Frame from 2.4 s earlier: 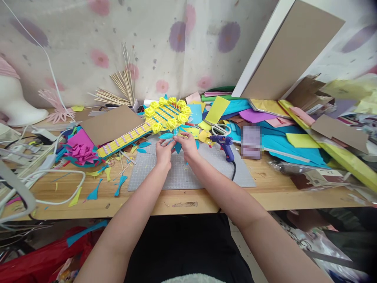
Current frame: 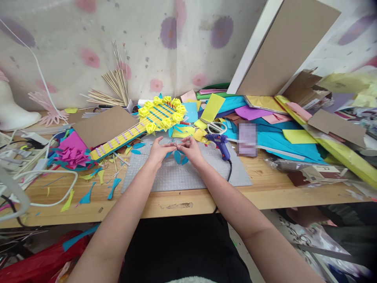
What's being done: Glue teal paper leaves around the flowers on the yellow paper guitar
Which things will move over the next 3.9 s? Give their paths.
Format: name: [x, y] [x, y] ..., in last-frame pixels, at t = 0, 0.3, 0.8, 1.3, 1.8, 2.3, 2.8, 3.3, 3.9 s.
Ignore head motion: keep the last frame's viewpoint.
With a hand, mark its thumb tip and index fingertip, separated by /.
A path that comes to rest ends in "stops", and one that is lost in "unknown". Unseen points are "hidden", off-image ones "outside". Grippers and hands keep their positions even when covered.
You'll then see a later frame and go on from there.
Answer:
left hand: [176, 147]/[164, 136] [176, 148]/[165, 138] [162, 142]/[157, 139] [149, 136]/[148, 138] [177, 146]/[168, 142] [175, 144]/[165, 141] [174, 144]/[162, 141] [178, 146]/[168, 139] [175, 145]/[163, 141]

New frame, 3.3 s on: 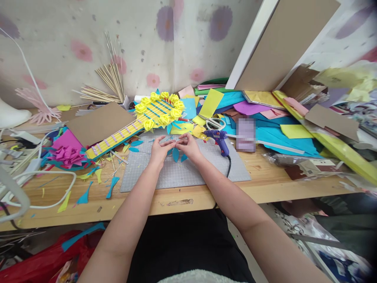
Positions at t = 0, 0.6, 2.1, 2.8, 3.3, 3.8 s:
right hand: [173, 145]/[180, 139] [174, 144]/[179, 139] [175, 141]/[183, 135] [177, 137]/[186, 135] [194, 142]/[194, 140] [216, 146]/[225, 145]

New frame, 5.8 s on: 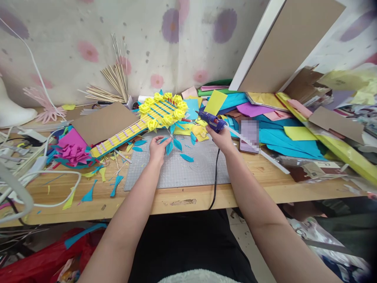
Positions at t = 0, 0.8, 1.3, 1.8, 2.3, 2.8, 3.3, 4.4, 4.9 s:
purple hot glue gun: [213, 122] [194, 137] [193, 137] [194, 137] [193, 138] [200, 134] [207, 135] [191, 141] [191, 141]
left hand: [171, 138]/[163, 137] [172, 138]/[163, 137] [172, 139]/[164, 138] [172, 139]/[164, 138] [173, 139]/[165, 138] [172, 138]/[164, 138] [173, 147]/[173, 145] [169, 151]/[170, 150] [169, 150]/[170, 150]
right hand: [204, 128]/[206, 126] [187, 142]/[190, 144] [186, 142]/[187, 142] [187, 142]/[186, 137] [187, 142]/[186, 139] [191, 138]/[193, 141] [199, 139]/[202, 146] [186, 148]/[191, 150] [186, 149]/[190, 149]

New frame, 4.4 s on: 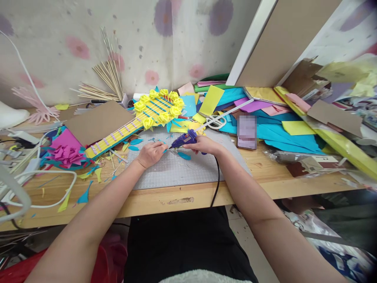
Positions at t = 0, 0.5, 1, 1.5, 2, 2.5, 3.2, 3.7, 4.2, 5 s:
teal paper leaf cluster: [164, 147] [163, 145] [163, 144] [162, 143] hidden hidden hidden [161, 147] [171, 141] [173, 142]
purple hot glue gun: [187, 139] [187, 139] [187, 139] [187, 139] [187, 139] [187, 140] [188, 139] [203, 129] [214, 131] [214, 133]
left hand: [166, 150]/[166, 149] [165, 149]/[167, 149] [165, 149]/[168, 149] [165, 149]/[168, 149] [165, 148]/[167, 150] [165, 148]/[167, 149] [165, 148]/[166, 149] [164, 146]/[162, 144] [172, 136]/[163, 134] [172, 134]/[166, 135]
right hand: [182, 147]/[187, 148] [183, 147]/[187, 147] [183, 146]/[187, 147] [183, 146]/[188, 147] [182, 146]/[187, 147] [183, 147]/[188, 148] [183, 146]/[188, 146] [196, 134]/[199, 138] [207, 134]/[212, 135] [172, 135]/[176, 129]

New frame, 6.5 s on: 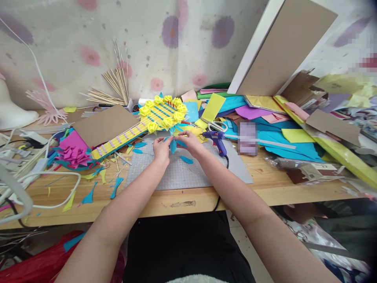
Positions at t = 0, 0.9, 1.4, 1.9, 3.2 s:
teal paper leaf cluster: [175, 144] [174, 142] [178, 145] [178, 147] [185, 150]
yellow paper guitar with flowers: [140, 127] [140, 127] [140, 127] [140, 127] [176, 110]
left hand: [172, 136]/[163, 138] [149, 132]/[144, 133] [132, 125]/[130, 126] unknown
right hand: [175, 137]/[180, 134] [175, 142]/[181, 136] [180, 144]/[184, 138] [179, 146]/[184, 139] [186, 150]/[189, 143]

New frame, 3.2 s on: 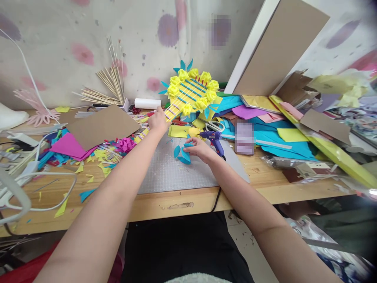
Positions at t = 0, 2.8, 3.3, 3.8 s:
teal paper leaf cluster: [182, 151] [154, 153] [152, 157] [166, 152]
left hand: [173, 120]/[161, 112] [138, 132]/[136, 133] [135, 133]/[135, 129] [145, 155]/[150, 143]
right hand: [183, 151]/[186, 144] [156, 147]/[158, 148] [154, 151]/[155, 151] [169, 147]/[169, 146]

